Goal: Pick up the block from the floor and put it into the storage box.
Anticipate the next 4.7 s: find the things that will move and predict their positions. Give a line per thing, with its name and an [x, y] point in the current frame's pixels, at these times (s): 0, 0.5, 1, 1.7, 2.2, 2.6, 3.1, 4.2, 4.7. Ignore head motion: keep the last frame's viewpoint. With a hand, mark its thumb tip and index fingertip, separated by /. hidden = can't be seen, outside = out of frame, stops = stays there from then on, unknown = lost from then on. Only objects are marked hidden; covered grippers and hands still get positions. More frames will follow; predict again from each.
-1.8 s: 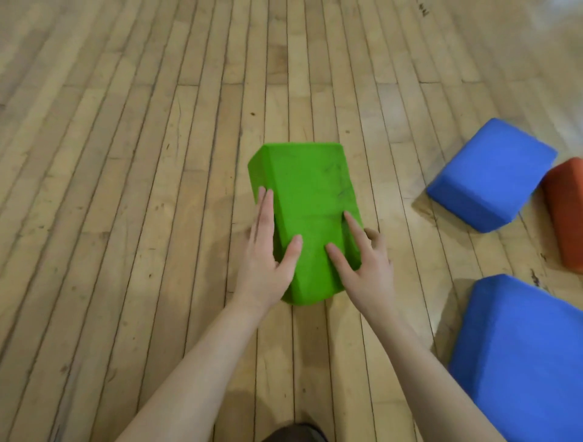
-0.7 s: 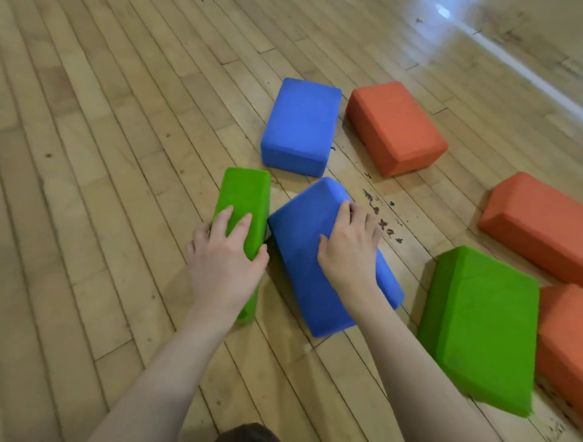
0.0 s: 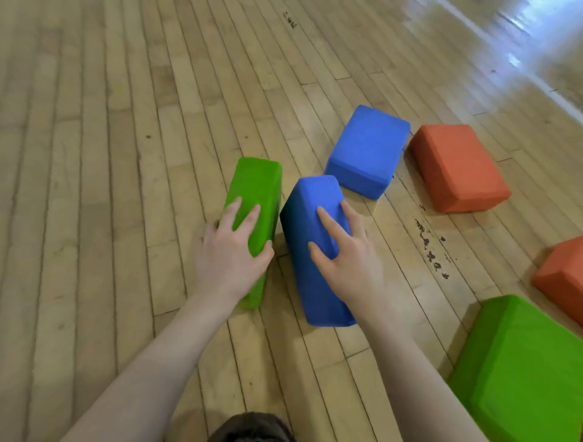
green foam block: [254, 226] outside hidden hidden hidden hidden hidden hidden hidden
blue foam block: [319, 250] outside hidden hidden hidden hidden hidden hidden hidden
green foam block: [521, 374] [521, 374] [521, 374] [521, 374] [521, 374] [521, 374] [521, 374] [549, 361] [555, 356]
left hand: [270, 240]/[258, 200] outside unknown
right hand: [312, 242]/[318, 207] outside unknown

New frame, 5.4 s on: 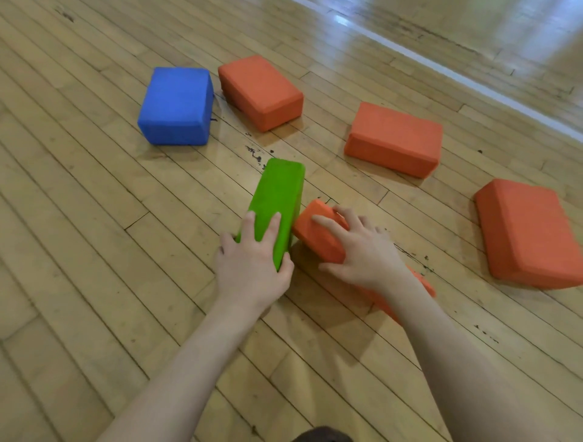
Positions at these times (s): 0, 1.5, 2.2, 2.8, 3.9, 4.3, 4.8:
blue foam block: [177, 106] [177, 106] [177, 106] [177, 106] [177, 106] [175, 102] [186, 79]

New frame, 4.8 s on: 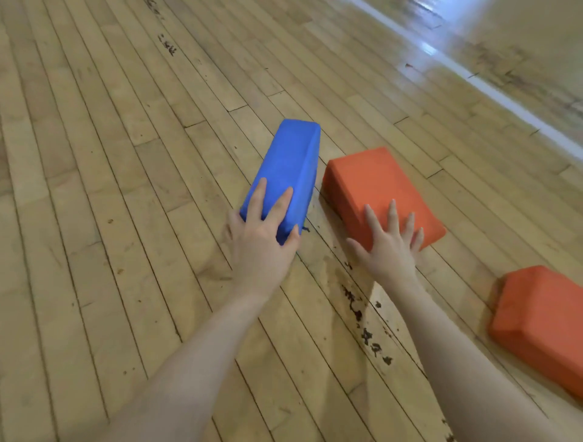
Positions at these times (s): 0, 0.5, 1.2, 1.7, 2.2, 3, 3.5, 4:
blue foam block: [283, 180] [241, 203] [193, 232] outside hidden hidden hidden hidden
orange foam block: [381, 200] [322, 209] [246, 235] outside hidden hidden hidden hidden
left hand: [294, 227]/[290, 194] [257, 255]/[246, 224] [177, 284]/[152, 238] outside unknown
right hand: [351, 236]/[368, 204] [332, 232]/[338, 202] [220, 285]/[242, 224] outside unknown

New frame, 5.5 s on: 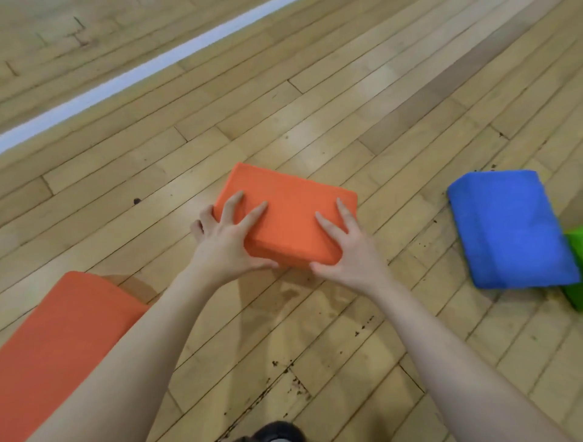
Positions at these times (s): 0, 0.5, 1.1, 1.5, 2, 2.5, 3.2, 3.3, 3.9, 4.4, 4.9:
orange foam block: [286, 215] [398, 224] [455, 212] [455, 234] [479, 251] outside hidden hidden hidden hidden hidden
blue foam block: [512, 229] [512, 229] [512, 229] [493, 233] [508, 227] outside hidden hidden hidden hidden hidden
left hand: [281, 263]/[265, 197] [367, 258]/[385, 201] [446, 224]/[435, 176] [450, 232]/[432, 189] [458, 279]/[459, 224] outside unknown
right hand: [306, 263]/[314, 210] [430, 234]/[434, 207] [483, 258]/[513, 234] [527, 268]/[542, 246] [495, 276]/[524, 240] outside unknown

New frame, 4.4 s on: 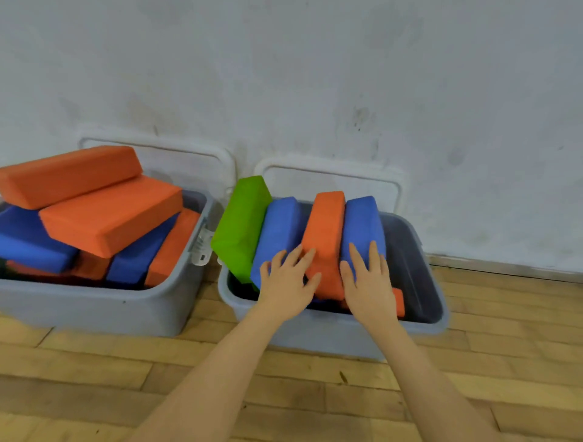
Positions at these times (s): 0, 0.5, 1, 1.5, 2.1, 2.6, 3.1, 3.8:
orange foam block: [324, 242] [280, 263] stops
blue foam block: [363, 239] [356, 269] stops
left hand: [320, 270]/[313, 242] [250, 270]/[248, 258] outside unknown
right hand: [339, 263]/[351, 245] [286, 262]/[287, 246] outside unknown

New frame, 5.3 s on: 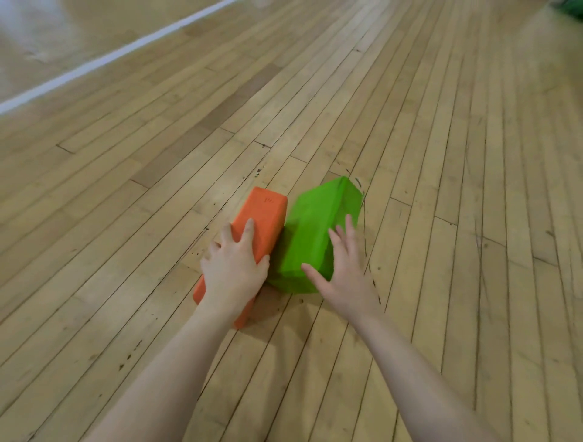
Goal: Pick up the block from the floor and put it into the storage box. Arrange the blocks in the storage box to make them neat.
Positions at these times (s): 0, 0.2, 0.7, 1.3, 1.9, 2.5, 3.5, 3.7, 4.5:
orange foam block: [244, 253] [244, 253] [243, 235] [208, 263] hidden hidden hidden hidden hidden
green foam block: [317, 235] [311, 232] [305, 221] [360, 267] hidden hidden hidden hidden hidden
left hand: [267, 251]/[247, 215] [261, 256]/[242, 215] [237, 249]/[224, 211] unknown
right hand: [300, 263]/[328, 224] [289, 256]/[310, 218] [265, 246]/[286, 207] unknown

